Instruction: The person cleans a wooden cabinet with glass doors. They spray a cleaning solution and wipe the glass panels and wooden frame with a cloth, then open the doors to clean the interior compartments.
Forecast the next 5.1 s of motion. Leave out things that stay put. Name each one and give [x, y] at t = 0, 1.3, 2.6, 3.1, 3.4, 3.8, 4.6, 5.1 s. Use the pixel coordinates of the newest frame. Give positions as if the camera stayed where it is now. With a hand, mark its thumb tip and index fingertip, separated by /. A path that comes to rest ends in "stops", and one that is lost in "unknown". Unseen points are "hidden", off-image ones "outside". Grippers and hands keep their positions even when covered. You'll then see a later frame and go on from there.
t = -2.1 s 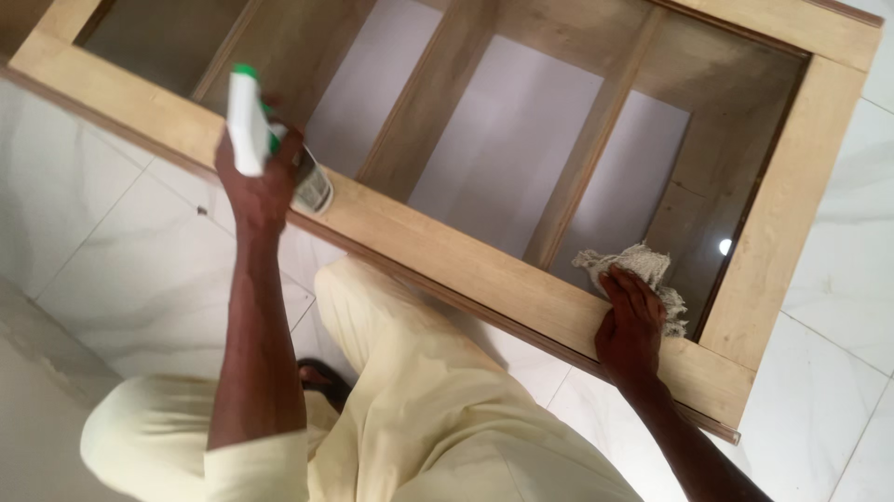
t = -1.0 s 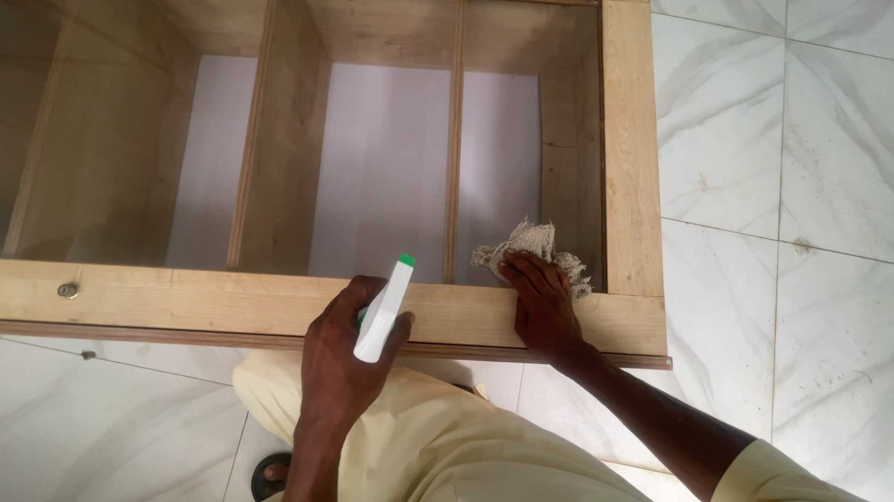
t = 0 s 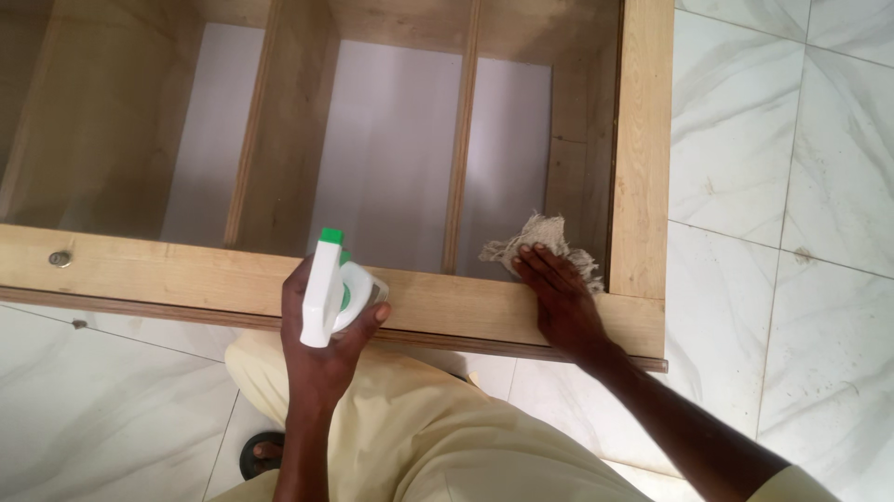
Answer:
white spray bottle with green nozzle: [346, 296] [410, 326] stops
frayed beige cleaning cloth: [543, 248] [591, 175] [460, 224] [478, 293] [532, 253] [609, 44] [537, 73] [486, 22]
left hand: [387, 307]/[329, 259] [517, 289]/[452, 257] [504, 298]/[480, 325] [529, 376]/[505, 394] [562, 305]/[538, 315] [576, 299]/[567, 304] [468, 314]/[457, 312] [466, 310]/[458, 314]
right hand: [543, 291]/[514, 262] [611, 219]/[589, 188] [482, 244]/[461, 234] [508, 312]/[480, 311] [567, 245]/[539, 265] [635, 50]/[606, 60] [540, 110]/[517, 86] [499, 60]/[473, 28]

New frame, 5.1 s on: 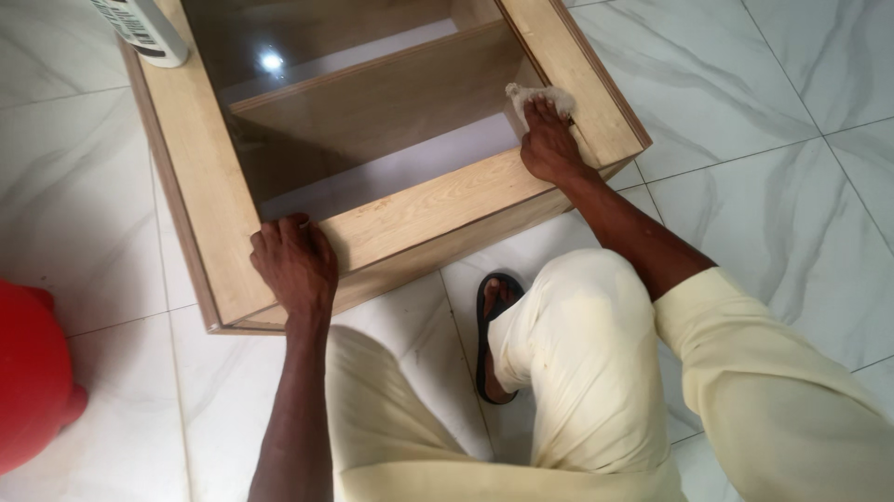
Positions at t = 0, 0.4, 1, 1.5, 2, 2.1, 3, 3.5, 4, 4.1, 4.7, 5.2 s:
frayed beige cleaning cloth: [541, 102] [525, 82] [497, 42] [404, 148] [466, 99] [475, 82] [346, 185] [340, 68] [296, 170] [291, 80] [214, 137] [384, 131]
left hand: [311, 227]/[302, 222] [309, 205]/[299, 207] [304, 175]/[294, 181] [335, 175]/[296, 154] [332, 180]/[291, 160] [330, 183]/[289, 162] [323, 206]/[276, 190] [225, 221]/[177, 223] [217, 230]/[163, 233] [220, 226]/[166, 229] [226, 209]/[176, 212] [208, 207]/[170, 213]
right hand: [531, 137]/[530, 102] [517, 112]/[516, 78] [490, 68]/[485, 42] [430, 169]/[408, 149] [455, 127]/[456, 95] [457, 99]/[466, 72] [374, 196]/[340, 197] [337, 80]/[328, 55] [332, 172]/[294, 177] [320, 97]/[291, 93] [253, 182]/[204, 160] [411, 139]/[385, 125]

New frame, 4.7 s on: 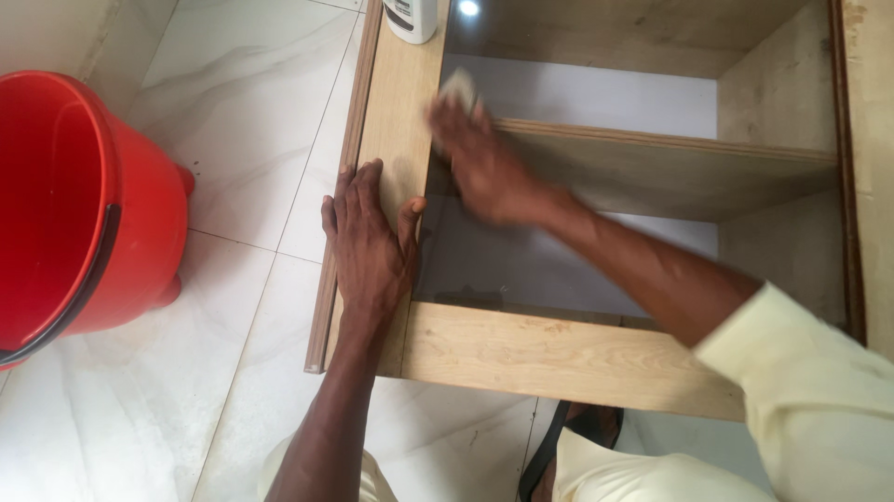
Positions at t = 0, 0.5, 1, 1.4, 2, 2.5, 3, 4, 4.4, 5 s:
frayed beige cleaning cloth: [458, 95] [646, 180] [483, 91] [503, 269] [686, 200] [543, 181] [414, 126] [797, 374] [552, 207] [521, 254]
left hand: [420, 199]/[376, 166] [404, 189]/[370, 163] [407, 190]/[377, 162] [405, 186]/[379, 163] [410, 180]/[379, 163] [397, 180]/[372, 164] [383, 198]/[347, 172] [458, 245]/[418, 204] [453, 255]/[413, 218] [462, 244]/[426, 206]
right hand: [465, 162]/[434, 116] [675, 208]/[654, 174] [477, 154]/[463, 100] [545, 300]/[501, 297] [625, 222]/[603, 186] [530, 198]/[489, 187] [387, 160]/[358, 127] [730, 392]/[738, 340] [589, 235]/[577, 196] [517, 283]/[479, 263]

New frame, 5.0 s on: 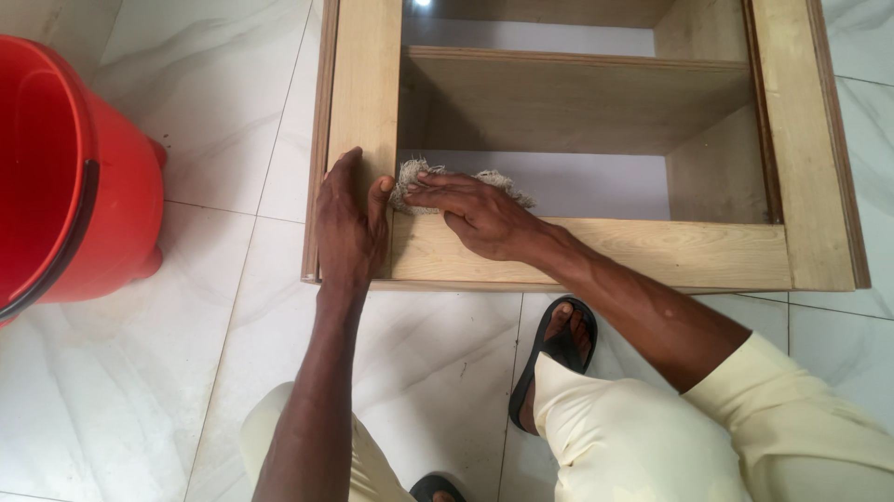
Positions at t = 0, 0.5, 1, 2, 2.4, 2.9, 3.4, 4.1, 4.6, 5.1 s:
frayed beige cleaning cloth: [444, 185] [752, 209] [448, 147] [824, 174] [624, 284] outside [735, 173] [810, 452] outside [768, 401]
left hand: [386, 176]/[352, 152] [380, 182]/[347, 158] [402, 161]/[370, 137] [432, 171]/[400, 138] [538, 205]/[512, 158] [578, 234]/[549, 183] [577, 236]/[550, 183] [583, 222]/[560, 171] [582, 221]/[561, 169] [590, 210]/[564, 161]
right hand: [445, 212]/[409, 198] [767, 235]/[749, 203] [447, 188]/[406, 166] [844, 203]/[845, 173] [598, 301]/[574, 258] [874, 352]/outside [733, 216]/[724, 165] [776, 473]/[788, 437] outside [833, 420]/[828, 396]

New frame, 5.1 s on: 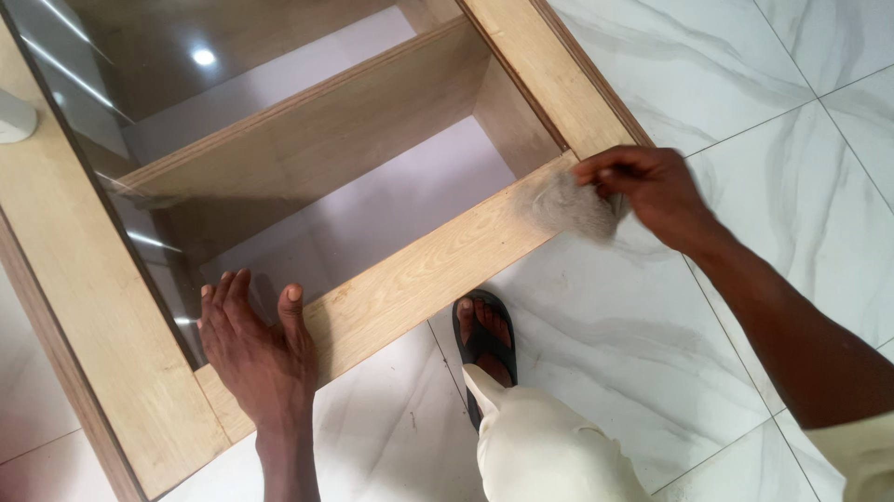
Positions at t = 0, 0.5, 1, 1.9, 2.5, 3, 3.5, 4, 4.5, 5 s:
frayed beige cleaning cloth: [573, 206] [558, 204] [483, 183] outside [357, 297] [541, 165] [615, 155] [597, 139] [514, 84] hidden
left hand: [294, 288]/[243, 276] [289, 291]/[239, 284] [258, 317]/[215, 308] outside outside [191, 414]/[157, 424] [211, 398]/[174, 404] [528, 274]/[494, 247] [556, 248]/[493, 227] [568, 221]/[502, 218]
right hand: [607, 170]/[586, 163] [577, 176]/[564, 169] [457, 227]/[458, 180] outside [390, 326]/[342, 304] [525, 149]/[525, 109] [598, 154]/[608, 113] [591, 106]/[597, 70] [515, 88]/[500, 53] unknown

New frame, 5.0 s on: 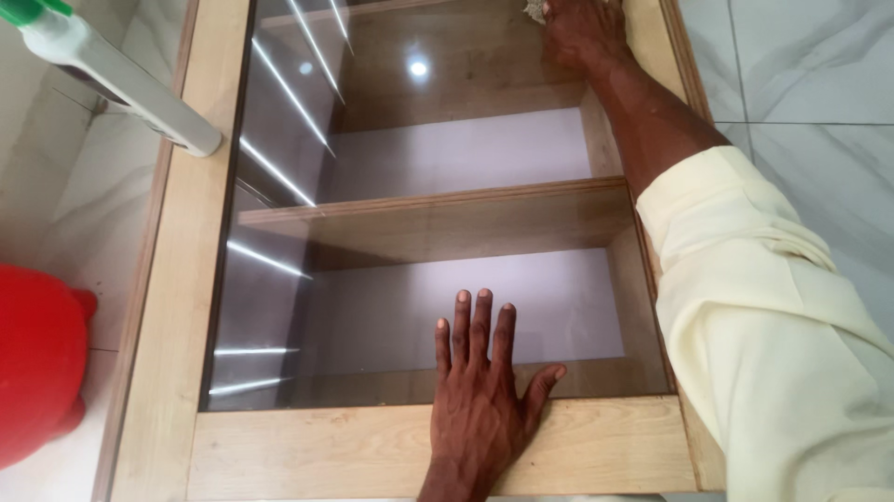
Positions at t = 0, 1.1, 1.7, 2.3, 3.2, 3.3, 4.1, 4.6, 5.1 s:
frayed beige cleaning cloth: hidden [623, 269] [611, 205] [416, 171] outside outside [559, 432] [721, 395] outside
left hand: [560, 371]/[503, 309] [554, 385]/[512, 330] [285, 373]/[243, 345] [233, 418]/[214, 374] [238, 426]/[207, 385] [245, 422]/[213, 383] [259, 481]/[229, 420] [363, 441]/[313, 395] outside

